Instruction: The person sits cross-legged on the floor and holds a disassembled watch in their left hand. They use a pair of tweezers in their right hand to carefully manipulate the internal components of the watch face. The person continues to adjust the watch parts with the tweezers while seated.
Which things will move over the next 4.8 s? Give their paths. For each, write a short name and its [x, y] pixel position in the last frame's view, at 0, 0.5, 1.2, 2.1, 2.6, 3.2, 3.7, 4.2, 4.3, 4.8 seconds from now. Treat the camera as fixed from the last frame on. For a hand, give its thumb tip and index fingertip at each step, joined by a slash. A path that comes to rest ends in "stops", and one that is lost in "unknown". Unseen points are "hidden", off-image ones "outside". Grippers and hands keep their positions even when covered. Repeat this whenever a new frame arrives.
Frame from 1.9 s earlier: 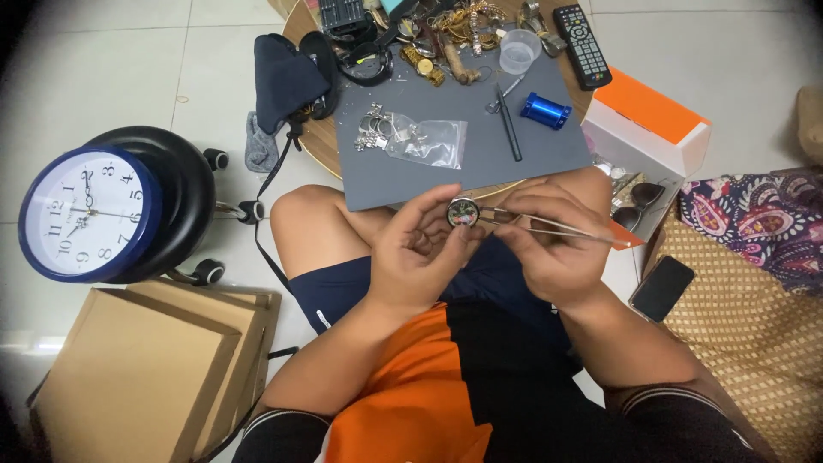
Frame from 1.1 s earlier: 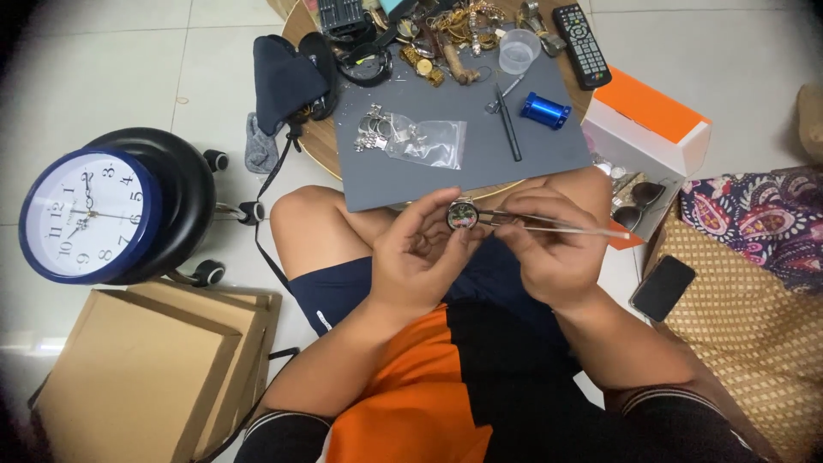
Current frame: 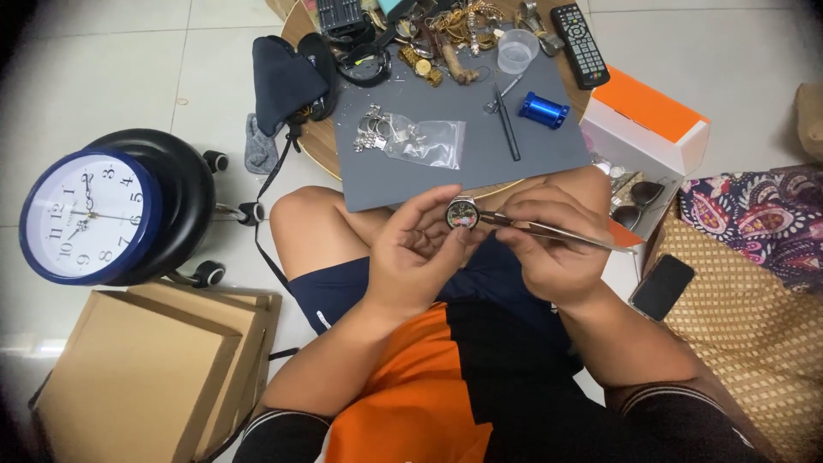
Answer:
metal tweezers: [556, 233] [551, 201] [550, 201] [551, 198] [555, 230] [556, 229] [552, 216] [554, 231] [554, 234] [553, 216]
right hand: [490, 227]/[504, 212] [496, 208]/[494, 201] [501, 206]/[500, 204] [502, 214]/[504, 207] [492, 220]/[503, 209] [489, 222]/[502, 205] [501, 217]/[507, 212] [491, 223]/[505, 208] [489, 225]/[500, 211] [501, 220]/[509, 203]

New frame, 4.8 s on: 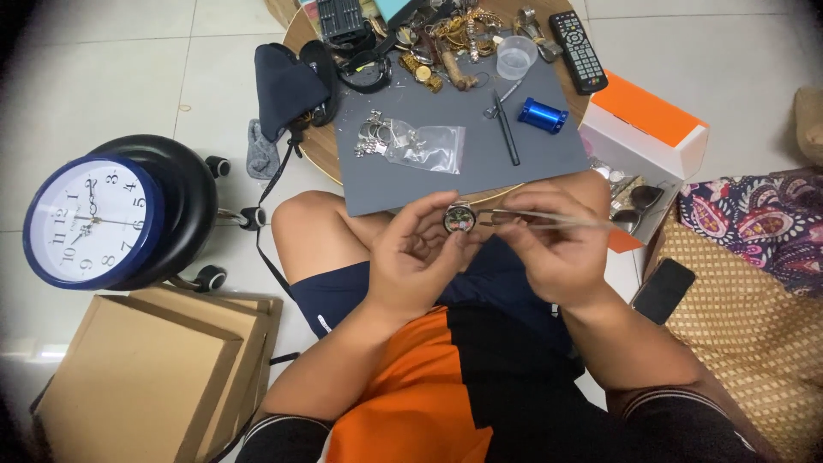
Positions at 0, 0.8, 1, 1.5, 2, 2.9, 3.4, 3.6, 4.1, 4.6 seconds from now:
small round open watch: [459, 219] [462, 227] [463, 227] [462, 227] [470, 232] [475, 231] [459, 222] [460, 221] [460, 223] [471, 230]
metal tweezers: [550, 220] [555, 249] [555, 256] [554, 257] [549, 209] [550, 208] [551, 235] [552, 239] [552, 221] [549, 207]
left hand: [462, 235]/[454, 190] [461, 243]/[458, 198] [463, 244]/[460, 199] [464, 243]/[458, 198] [477, 238]/[469, 205] [476, 238]/[474, 204] [465, 238]/[455, 192] [466, 241]/[457, 194] [468, 241]/[456, 194] [476, 236]/[474, 206]
right hand: [499, 225]/[507, 207] [486, 245]/[503, 228] [486, 246]/[503, 230] [488, 246]/[506, 232] [510, 216]/[510, 218] [504, 220]/[506, 219] [490, 238]/[503, 220] [491, 233]/[503, 218] [505, 226]/[511, 214] [506, 211]/[503, 203]

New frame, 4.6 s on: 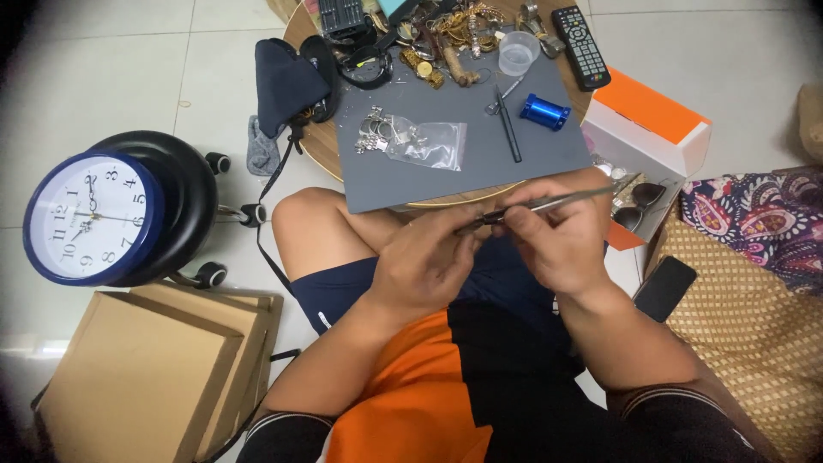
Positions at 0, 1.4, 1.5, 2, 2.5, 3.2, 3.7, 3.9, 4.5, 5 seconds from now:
small round open watch: [473, 225] [460, 217] [460, 219] [461, 215] [469, 221] [460, 215] [463, 219] [462, 215] [465, 217] [484, 222]
metal tweezers: [553, 202] [552, 231] [553, 235] [554, 222] [550, 195] [553, 236] [549, 206] [555, 226] [558, 228] [554, 204]
left hand: [479, 231]/[477, 200] [463, 234]/[454, 188] [464, 236]/[455, 187] [468, 233]/[458, 186] [473, 236]/[465, 194] [463, 231]/[457, 185] [478, 234]/[464, 188] [468, 231]/[457, 183] [471, 237]/[458, 188] [481, 231]/[480, 206]
right hand: [509, 206]/[506, 197] [493, 228]/[505, 213] [493, 227]/[505, 215] [499, 223]/[509, 209] [508, 206]/[505, 200] [493, 229]/[506, 215] [502, 208]/[500, 197] [496, 225]/[508, 207] [499, 226]/[509, 212] [513, 214]/[512, 206]

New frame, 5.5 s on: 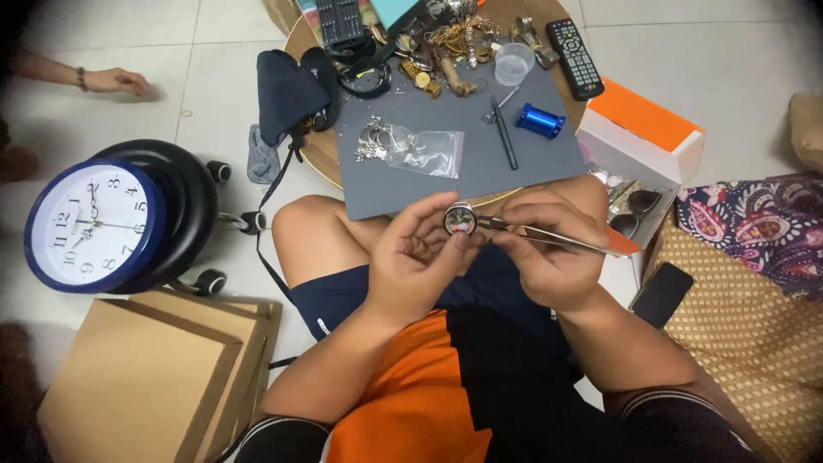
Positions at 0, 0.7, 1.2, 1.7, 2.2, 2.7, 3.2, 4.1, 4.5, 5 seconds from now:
metal tweezers: [552, 238] [553, 236] [551, 208] [550, 235] [547, 209] [548, 204] [550, 224] [547, 234] [542, 200] [546, 235]
left hand: [467, 238]/[454, 191] [463, 238]/[454, 191] [476, 239]/[463, 195] [463, 236]/[453, 190] [467, 234]/[453, 186] [482, 238]/[472, 193] [465, 234]/[456, 188] [462, 236]/[453, 187] [480, 235]/[470, 190] [463, 233]/[454, 187]
right hand: [490, 233]/[504, 217] [491, 233]/[504, 215] [506, 214]/[505, 206] [492, 230]/[504, 214] [502, 215]/[504, 199] [504, 216]/[502, 208] [500, 224]/[506, 212] [492, 227]/[501, 214] [499, 206]/[498, 201] [490, 227]/[500, 216]

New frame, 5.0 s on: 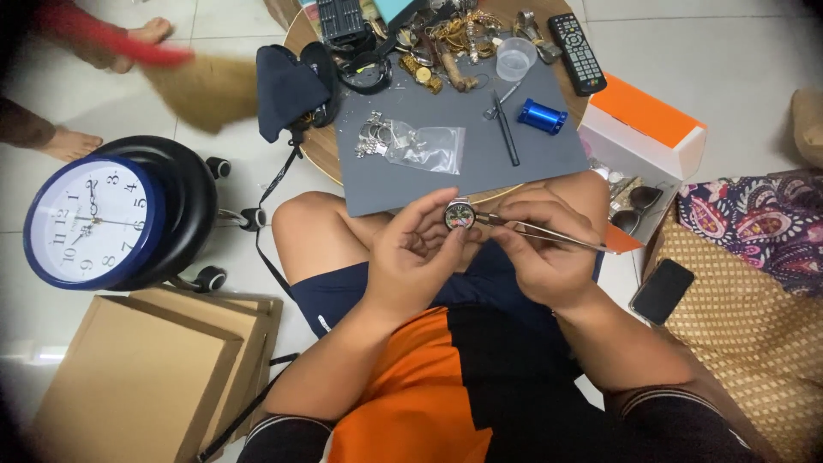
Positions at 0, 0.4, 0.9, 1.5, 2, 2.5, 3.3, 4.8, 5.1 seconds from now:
metal tweezers: [547, 234] [540, 243] [550, 230] [552, 241] [548, 217] [556, 245] [552, 245] [556, 237] [562, 232]
right hand: [491, 226]/[501, 215] [483, 225]/[493, 214] [494, 226]/[503, 212] [494, 230]/[504, 217] [507, 216]/[505, 212] [489, 232]/[505, 217] [491, 235]/[506, 218] [496, 229]/[506, 216] [506, 234]/[511, 218]

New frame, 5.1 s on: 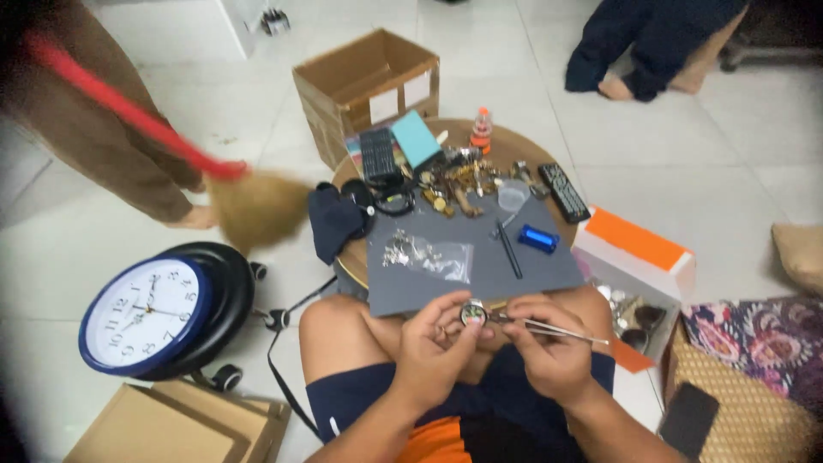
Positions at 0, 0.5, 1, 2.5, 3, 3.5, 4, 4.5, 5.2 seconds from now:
metal tweezers: [550, 329] [549, 333] [541, 340] [537, 334] [535, 309] [538, 332] [539, 324] [540, 324] [537, 335]
right hand: [506, 330]/[509, 317] [511, 341]/[512, 321] [490, 334]/[501, 329] [490, 323]/[498, 314] [507, 317]/[502, 305] [493, 326]/[502, 314] [499, 322]/[504, 312] [498, 320]/[503, 316] [492, 327]/[501, 314]

